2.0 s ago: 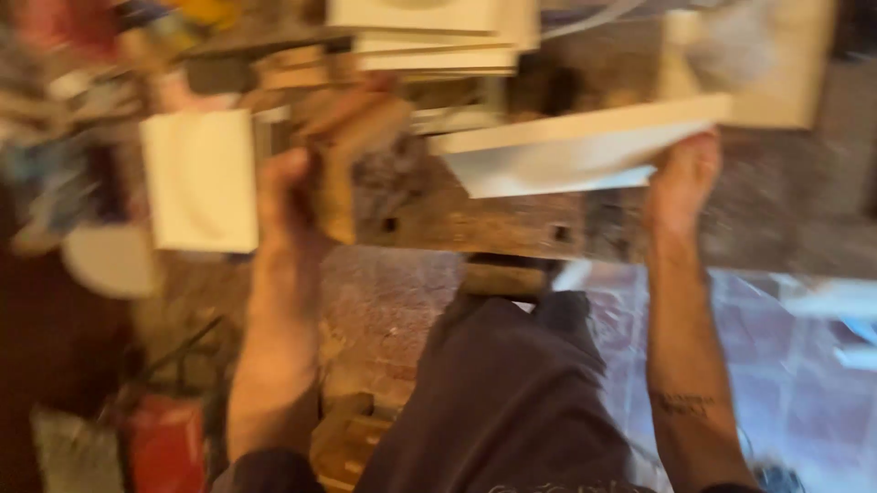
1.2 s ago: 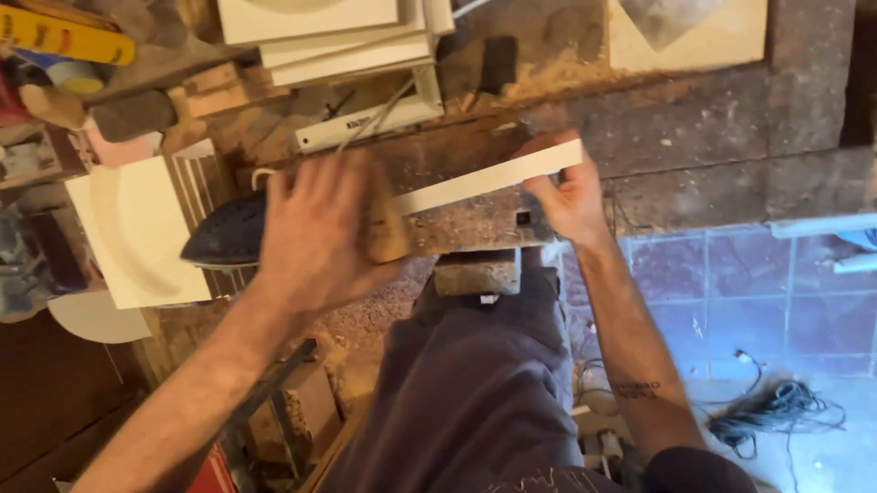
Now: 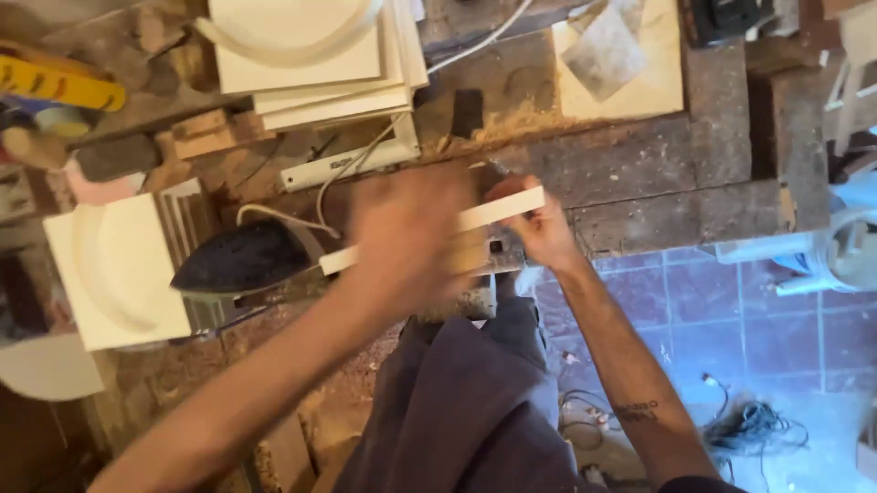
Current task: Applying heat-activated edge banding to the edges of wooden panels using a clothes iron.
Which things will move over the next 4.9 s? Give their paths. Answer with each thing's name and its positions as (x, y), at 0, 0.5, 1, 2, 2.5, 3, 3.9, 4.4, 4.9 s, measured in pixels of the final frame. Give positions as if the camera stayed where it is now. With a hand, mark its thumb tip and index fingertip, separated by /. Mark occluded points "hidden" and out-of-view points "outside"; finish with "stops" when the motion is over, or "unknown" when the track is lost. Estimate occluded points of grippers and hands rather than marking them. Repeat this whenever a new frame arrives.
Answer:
white square panel: (438, 229) (423, 221) (440, 243) (618, 220) (701, 253) (599, 246) outside outside outside
wooden block with holes: (463, 236) (449, 251) (383, 267) (377, 271) (399, 235) stops
left hand: (470, 287)/(456, 180) (443, 279)/(442, 199) (404, 313)/(379, 219) (405, 298)/(349, 246) (473, 263)/(461, 241) (529, 282)/(522, 264) outside outside outside
right hand: (487, 220)/(491, 200) (500, 209)/(507, 180) (492, 227)/(497, 208) (719, 248)/(740, 235) (837, 256)/(803, 258) (692, 164)/(700, 165) (209, 471)/(219, 466) outside outside

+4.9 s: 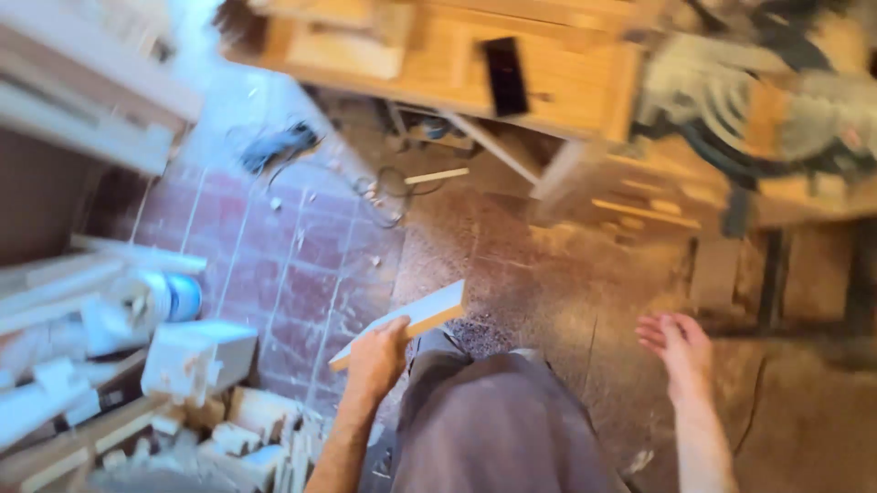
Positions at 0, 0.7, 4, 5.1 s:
white square panel: (408, 319) (259, 350) (379, 317) hidden
pair of narrow white offcuts: hidden hidden (279, 421) outside
left hand: (406, 343)/(410, 327) (251, 384)/(249, 357) (344, 291)/(363, 285) unknown
right hand: (663, 320)/(657, 319) (380, 206)/(384, 212) (258, 420)/(267, 413) outside

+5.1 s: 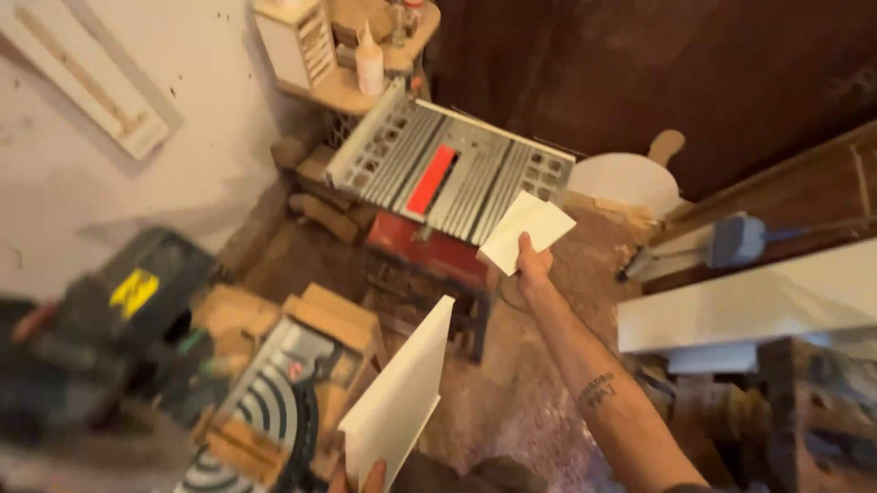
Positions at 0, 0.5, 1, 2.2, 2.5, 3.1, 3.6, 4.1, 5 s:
white square panel: hidden hidden (440, 278) (511, 217) (512, 215) (518, 205) (516, 211) (516, 211) hidden
pair of narrow white offcuts: (526, 231) (496, 193) (521, 206) hidden hidden hidden hidden hidden hidden
right hand: (522, 228)/(532, 237) (499, 192)/(506, 206) (539, 207)/(549, 230) (540, 176)/(537, 167) (540, 180)/(538, 170) (570, 162)/(570, 157) (647, 336)/(645, 334) outside outside

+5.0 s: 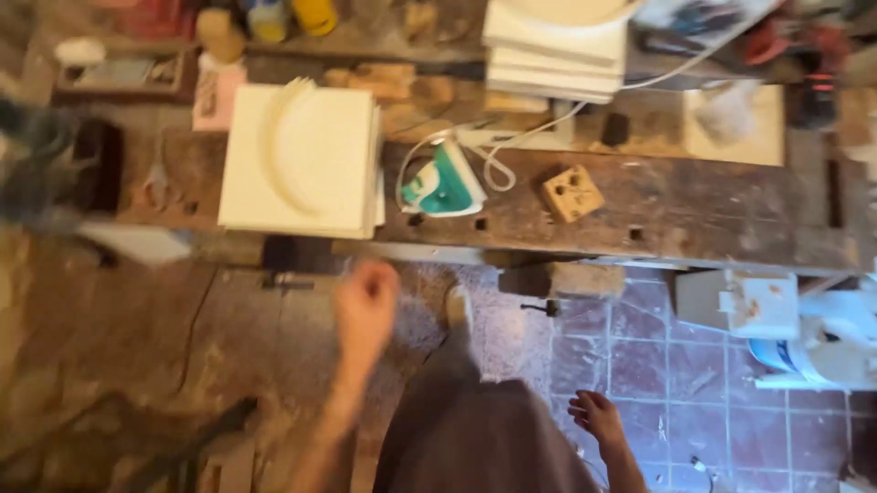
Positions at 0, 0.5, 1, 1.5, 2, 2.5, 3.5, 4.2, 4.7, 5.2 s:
white square panel: (297, 157) (297, 157) (297, 157) (297, 157) (297, 157) (303, 154) (315, 171) (291, 166) (303, 163) (301, 164)
curved white edge banding strip: (274, 148) (274, 148) (274, 148) (274, 148) (274, 148) (263, 137) (259, 156) (228, 199) (200, 179) (198, 203)
left hand: (384, 277)/(390, 278) (283, 156)/(264, 155) (298, 180)/(283, 181) (263, 181)/(249, 181) (259, 159)/(237, 156) (256, 151)/(220, 144) (255, 163)/(227, 149) (219, 190)/(213, 192) (185, 171)/(179, 171) (186, 190)/(181, 190)
right hand: (580, 393)/(576, 393) (617, 352)/(612, 355) (631, 355)/(625, 343) (571, 316)/(566, 317) (368, 241)/(368, 245) (328, 190)/(360, 185) (341, 190)/(370, 212) (328, 174)/(334, 126) (329, 207)/(363, 164) (318, 228)/(350, 163)

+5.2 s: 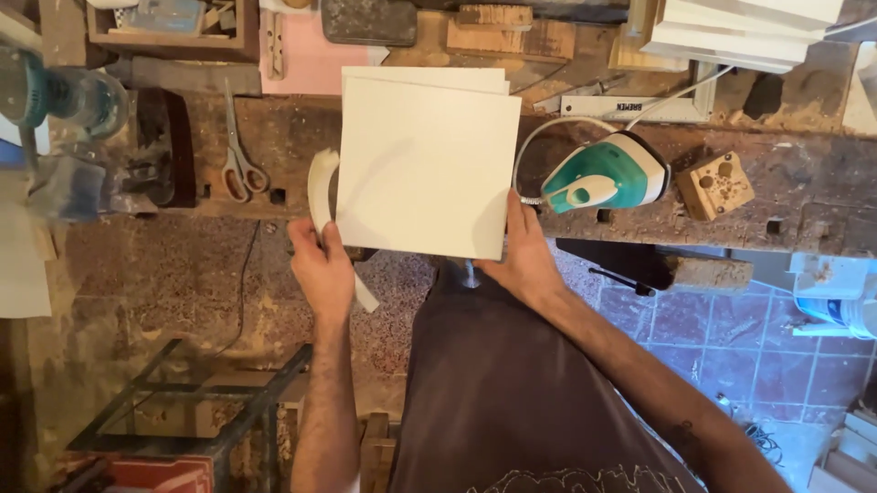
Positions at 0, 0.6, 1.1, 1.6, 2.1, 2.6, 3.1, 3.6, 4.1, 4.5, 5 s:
white square panel: (428, 167) (427, 153) (424, 155) (425, 153) (426, 157) (428, 135) (428, 147) (428, 159) (450, 201) (596, 298) outside
curved white edge banding strip: (322, 222) (326, 221) (330, 244) (333, 239) (311, 151) (311, 43) (323, 136) (339, 155) (365, 225) (408, 152) (436, 134)
left hand: (328, 224)/(320, 223) (333, 225)/(326, 224) (332, 239)/(328, 238) (334, 235)/(329, 236) (318, 157)/(312, 157) (316, 61)/(309, 57) (327, 143)/(324, 146) (346, 165)/(341, 162) (352, 222)/(343, 224) (385, 180)/(373, 179) (393, 158)/(387, 164)
right hand: (476, 263)/(514, 186) (484, 243)/(514, 181) (481, 239)/(513, 182) (482, 244)/(515, 183) (482, 213)/(511, 174) (466, 200)/(473, 182) (463, 191)/(504, 167) (473, 197)/(508, 180) (509, 243)/(523, 225) (714, 391)/(720, 331) outside

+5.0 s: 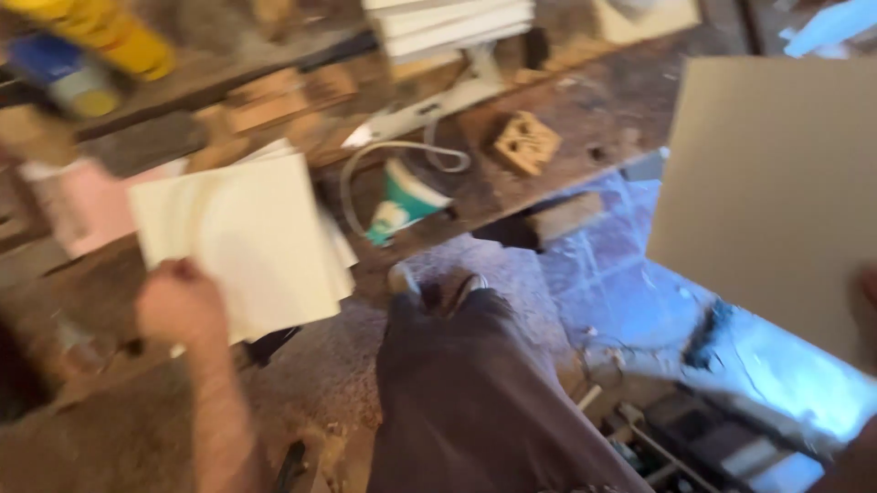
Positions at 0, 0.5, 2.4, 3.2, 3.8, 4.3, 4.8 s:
white square panel: (781, 199) (764, 88) (674, 70) (770, 18) (805, 6) (757, 29) (732, 37)
curved white edge banding strip: (196, 233) (296, 225) stops
curved white edge banding strip: hidden hidden hidden (729, 24) (746, 22) (754, 17) (756, 14)
white square panel: (240, 249) (302, 229) stops
left hand: (185, 267)/(184, 274) (182, 260)/(179, 251) unknown
right hand: (829, 311)/(851, 279) (817, 114)/(841, 110) (731, 60)/(722, 38) (799, 17)/outside (825, 7)/outside (795, 4)/(798, 1) (759, 32)/(758, 22)

